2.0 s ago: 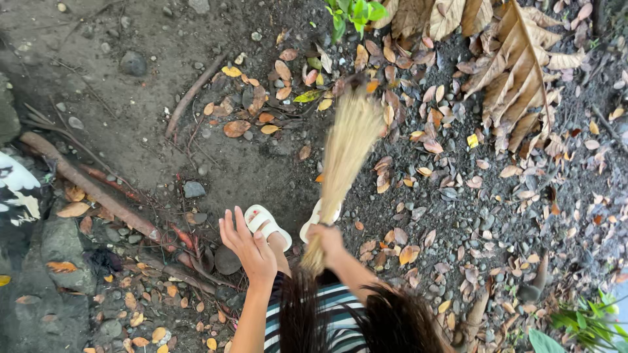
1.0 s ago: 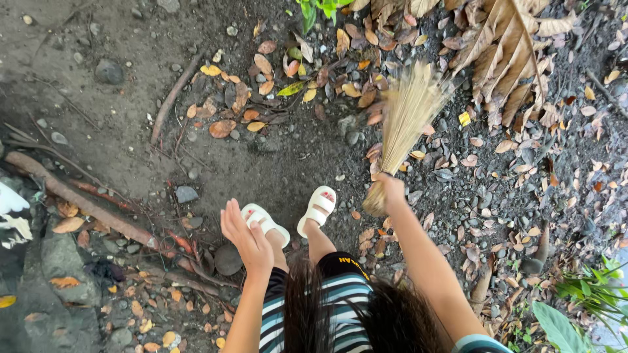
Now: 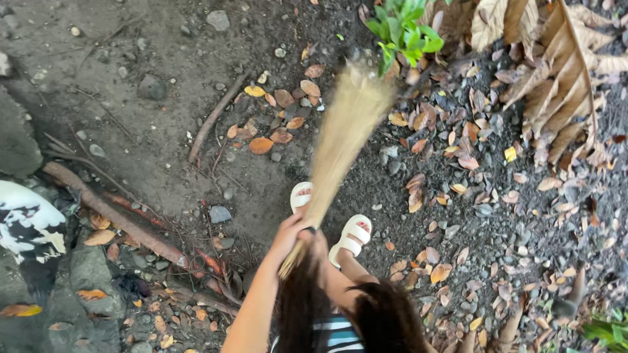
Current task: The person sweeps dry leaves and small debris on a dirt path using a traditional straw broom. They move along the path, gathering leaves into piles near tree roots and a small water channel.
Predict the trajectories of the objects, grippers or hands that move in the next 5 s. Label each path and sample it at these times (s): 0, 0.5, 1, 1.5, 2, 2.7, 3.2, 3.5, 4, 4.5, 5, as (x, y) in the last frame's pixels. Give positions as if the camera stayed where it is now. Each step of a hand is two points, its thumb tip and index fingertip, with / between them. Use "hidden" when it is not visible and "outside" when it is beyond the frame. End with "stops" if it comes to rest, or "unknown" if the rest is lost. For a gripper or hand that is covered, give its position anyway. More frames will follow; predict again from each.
straw broom: (332, 167) (325, 156) (279, 161) (222, 144) (273, 144) (270, 145) (357, 148) (364, 163) (341, 167) (342, 161) (343, 146)
left hand: (308, 222)/(309, 207) (297, 197)/(301, 185) (283, 191)/(284, 178) (254, 178)/(230, 163) (270, 197)/(258, 171) (305, 187)/(286, 167) (356, 218)/(339, 188) (376, 197)/(364, 176) (357, 203)/(345, 182) (359, 201)/(349, 181) (352, 187)/(342, 169)
right hand: (301, 222)/(296, 221) (295, 207)/(291, 204) (280, 195)/(271, 196) (297, 186)/(290, 179) (368, 182)/(359, 178) (413, 169)/(405, 163) (439, 179)/(428, 174) (439, 173)/(430, 168) (454, 173)/(445, 167) (454, 170)/(445, 163) (464, 164)/(454, 159)

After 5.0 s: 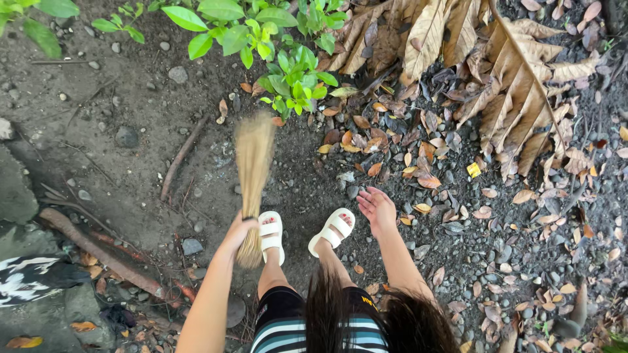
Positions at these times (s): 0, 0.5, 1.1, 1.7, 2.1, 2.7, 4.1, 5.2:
straw broom: (252, 186) (262, 181) (232, 154) (299, 131) (288, 131) (239, 133) (234, 147) (187, 100)
left hand: (259, 224)/(256, 207) (259, 234)/(249, 201) (221, 210)/(216, 178) (270, 175)/(275, 144) (296, 148)/(291, 128) (239, 153)/(238, 145) (220, 180)/(222, 157) (197, 128)/(197, 124)
right hand: (374, 194)/(368, 189) (370, 192)/(365, 186) (335, 172)/(334, 165) (328, 175)/(327, 168) (339, 173)/(337, 167) (242, 164)/(237, 170) (221, 203)/(233, 192) (283, 174)/(280, 169)

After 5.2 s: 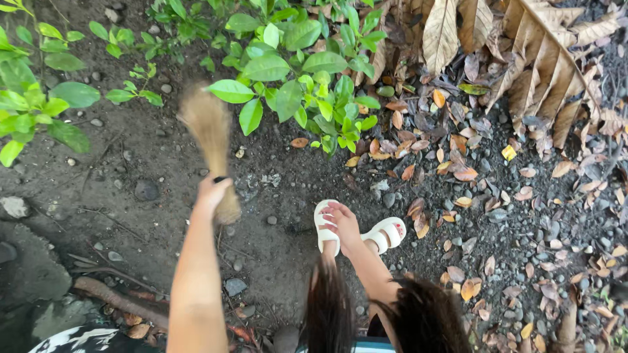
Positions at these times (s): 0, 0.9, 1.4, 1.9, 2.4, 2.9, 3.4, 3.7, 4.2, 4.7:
straw broom: (215, 152) (335, 180) (369, 192) (339, 208) (352, 186) (350, 195) (388, 209) (438, 183) (431, 169) (453, 198)
left hand: (232, 180)/(229, 174) (261, 232)/(272, 226) (270, 235)/(280, 225) (295, 231)/(304, 221) (295, 239)/(304, 230) (305, 239)/(316, 231) (320, 230)/(329, 224) (327, 231)/(336, 225) (350, 235)/(358, 230) (374, 239)/(377, 232)
right hand: (333, 210)/(328, 205) (324, 215)/(320, 217) (349, 236)/(347, 235) (323, 252)/(321, 254) (345, 230)/(344, 231) (346, 225)/(344, 229) (391, 237)/(389, 244) (424, 245)/(420, 237) (420, 224)/(419, 223) (447, 227)/(441, 233)

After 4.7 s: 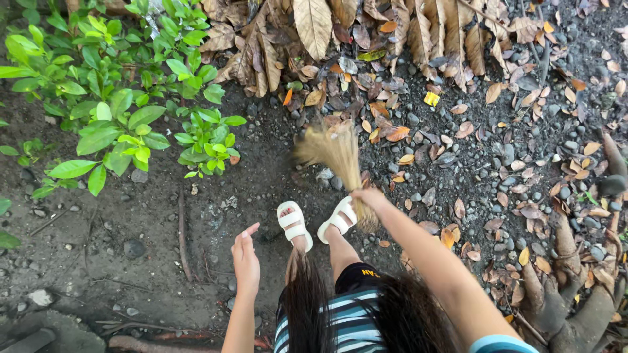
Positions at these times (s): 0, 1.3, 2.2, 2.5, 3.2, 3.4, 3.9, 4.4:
straw broom: (345, 169) (355, 150) (331, 167) (378, 272) (410, 303) (405, 316) (412, 336) (413, 305)
left hand: (245, 234)/(256, 226) (251, 198)/(266, 192) (285, 152)/(294, 159) (304, 165)/(310, 173) (344, 205)/(346, 208) (366, 230)/(366, 232) (402, 268)/(398, 268) (418, 287)/(413, 285)
right hand: (347, 196)/(347, 202) (352, 196)/(355, 198) (294, 226)/(312, 206) (324, 281)/(348, 289) (355, 320)/(377, 320) (376, 302)/(376, 297) (367, 336)/(380, 337) outside/(388, 352)

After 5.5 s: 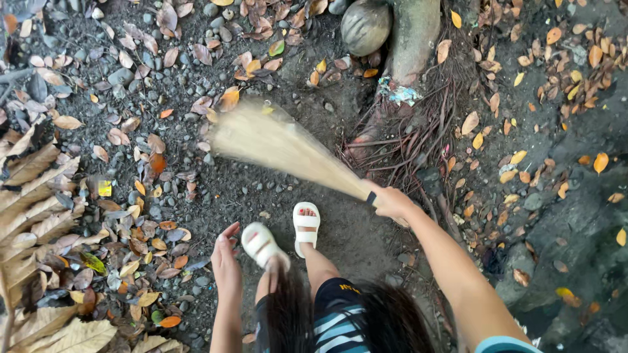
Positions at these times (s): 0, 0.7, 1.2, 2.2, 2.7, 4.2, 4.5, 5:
straw broom: (306, 161) (375, 122) (335, 128) (249, 135) (285, 67) outside (238, 85) (240, 84)
left hand: (222, 238)/(236, 227) (203, 182)/(219, 177) (195, 160)/(214, 158) (175, 136)/(194, 132) (188, 139)/(205, 132) (194, 113)/(207, 106) (192, 131)/(204, 123) (184, 136)/(198, 128)
right hand: (380, 214)/(366, 182) (383, 176)/(387, 163) (391, 181)/(382, 154) (315, 164)/(296, 152) (317, 99)/(315, 92) (345, 48)/(341, 27) (331, 71)/(305, 62) (330, 69)/(303, 62)

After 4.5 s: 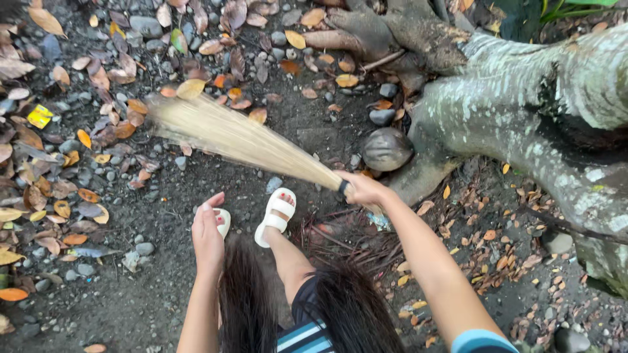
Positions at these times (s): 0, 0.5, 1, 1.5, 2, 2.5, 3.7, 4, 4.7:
straw broom: (267, 151) (270, 150) (321, 147) (303, 130) (272, 145) (348, 157) (289, 161) (252, 171) (196, 178)
left hand: (206, 205)/(220, 196) (194, 205)/(211, 195) (181, 202)/(196, 190) (191, 195)/(209, 185) (180, 196)/(199, 184) (166, 206)/(187, 194) (104, 227)/(132, 213) (95, 233)/(123, 219) (67, 258)/(99, 240)
right hand: (350, 203)/(335, 176) (351, 201)/(334, 174) (339, 203)/(341, 178) (333, 180)/(335, 157) (289, 199)/(295, 179) (327, 206)/(333, 194) (279, 218)/(295, 199) (282, 233)/(285, 202) (263, 243)/(259, 209)

